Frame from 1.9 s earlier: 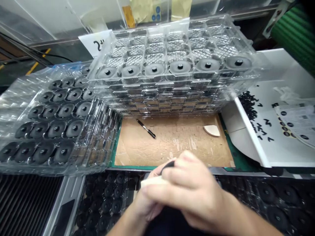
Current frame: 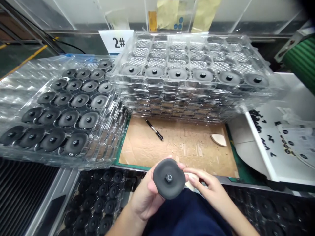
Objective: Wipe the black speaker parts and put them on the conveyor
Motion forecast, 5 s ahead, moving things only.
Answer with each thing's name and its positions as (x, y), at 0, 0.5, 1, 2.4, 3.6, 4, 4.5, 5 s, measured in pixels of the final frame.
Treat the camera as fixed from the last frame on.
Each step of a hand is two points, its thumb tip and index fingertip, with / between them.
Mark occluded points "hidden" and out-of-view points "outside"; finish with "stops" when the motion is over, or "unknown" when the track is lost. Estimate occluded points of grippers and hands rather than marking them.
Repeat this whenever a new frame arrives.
black oval speaker part: (169, 178) (185, 181) hidden (182, 181) (185, 170) (186, 152) (182, 136) (164, 139)
white wedge sponge: (192, 180) (190, 168) hidden (179, 169) (169, 176) (193, 152) stops
left hand: (167, 185)/(173, 158) (178, 186)/(188, 167) unknown
right hand: (191, 174)/(184, 169) (196, 173)/(178, 173) (205, 170)/(185, 170) (194, 169)/(177, 170) (199, 180)/(178, 180) (197, 150)/(193, 144) (197, 144)/(192, 143) (168, 141)/(165, 136)

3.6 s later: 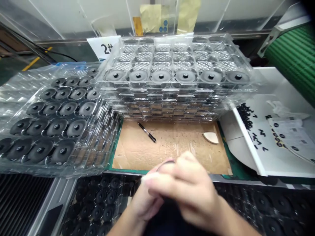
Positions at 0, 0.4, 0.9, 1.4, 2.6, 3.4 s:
black oval speaker part: (167, 172) (169, 153) (167, 137) (150, 142) (165, 175) (202, 191)
white wedge sponge: (147, 179) (185, 152) stops
left hand: (163, 180)/(175, 162) (156, 157)/(169, 140) (173, 153)/(148, 120) (154, 157)/(150, 127) (176, 193)/(139, 166) (200, 197)/(224, 224)
right hand: (173, 181)/(154, 183) (188, 150)/(185, 144) (185, 144)/(181, 143) (152, 143)/(150, 138) (182, 183)/(178, 176) (215, 198)/(216, 192)

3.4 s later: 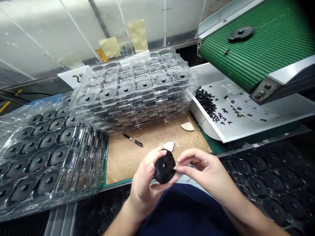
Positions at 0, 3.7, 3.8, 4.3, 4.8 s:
black oval speaker part: (164, 167) (135, 202) (143, 209) (154, 182) (143, 161)
left hand: (172, 175)/(152, 170) (111, 192)/(142, 179) (123, 183)/(149, 175) (144, 173)/(165, 175) (134, 159)/(148, 153)
right hand: (176, 168)/(177, 165) outside/(83, 194) outside/(114, 195) (163, 198)/(144, 163) (166, 151)/(163, 142)

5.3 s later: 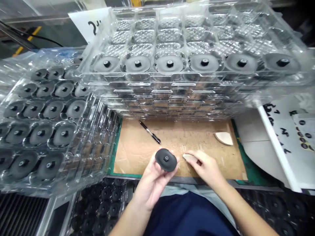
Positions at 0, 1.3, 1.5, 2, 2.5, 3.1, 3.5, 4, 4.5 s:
black oval speaker part: (166, 160) (197, 229) (190, 210) (183, 192) (179, 202) (181, 198) (169, 199) (175, 199) (180, 199)
white wedge sponge: (190, 158) (197, 160) (199, 161) (192, 181) (193, 220) hidden hidden hidden (184, 171)
left hand: (161, 163)/(163, 150) outside/(194, 187) (188, 233)/(183, 174) (176, 204)/(177, 166) (172, 230)/(177, 174) (178, 215)/(185, 174) (156, 216)/(171, 172) unknown
right hand: (188, 157)/(185, 154) outside (197, 164)/(187, 158) (201, 190)/(187, 173) (200, 222)/(181, 218) (199, 235)/(171, 229) (188, 171)/(181, 165) (185, 215)/(165, 206) (196, 181)/(179, 175)

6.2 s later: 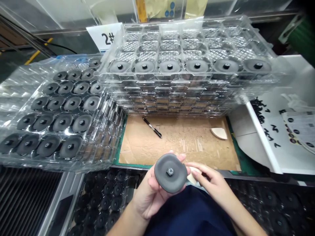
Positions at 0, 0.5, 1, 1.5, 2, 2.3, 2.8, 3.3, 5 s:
black oval speaker part: (170, 173) (173, 176) (180, 188) (171, 168) (176, 162) (178, 172) (170, 171) (163, 171) (179, 175)
white wedge sponge: (193, 175) (182, 165) (158, 171) (196, 152) (193, 165) (191, 173) (186, 160) (183, 152) (189, 147)
left hand: (156, 180)/(171, 154) (171, 187)/(174, 156) (172, 180)/(184, 164) (167, 178)/(171, 152) (178, 177)/(179, 156) (173, 185)/(176, 155) unknown
right hand: (194, 168)/(187, 163) (186, 169)/(172, 163) (188, 171)/(170, 169) (195, 152)/(189, 146) (181, 175)/(167, 164) (197, 175)/(183, 169) (181, 170)/(166, 171) (183, 154)/(178, 148) (198, 142)/(194, 138)

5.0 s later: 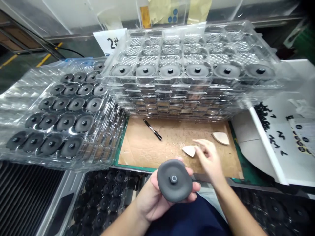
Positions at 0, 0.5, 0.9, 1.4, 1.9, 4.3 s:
black oval speaker part: (174, 180) (158, 158) (152, 157) (161, 187) (174, 203) hidden
left hand: (159, 181)/(180, 164) (153, 175)/(146, 136) (165, 176)/(128, 139) (167, 209)/(158, 148) outside/(171, 152) unknown

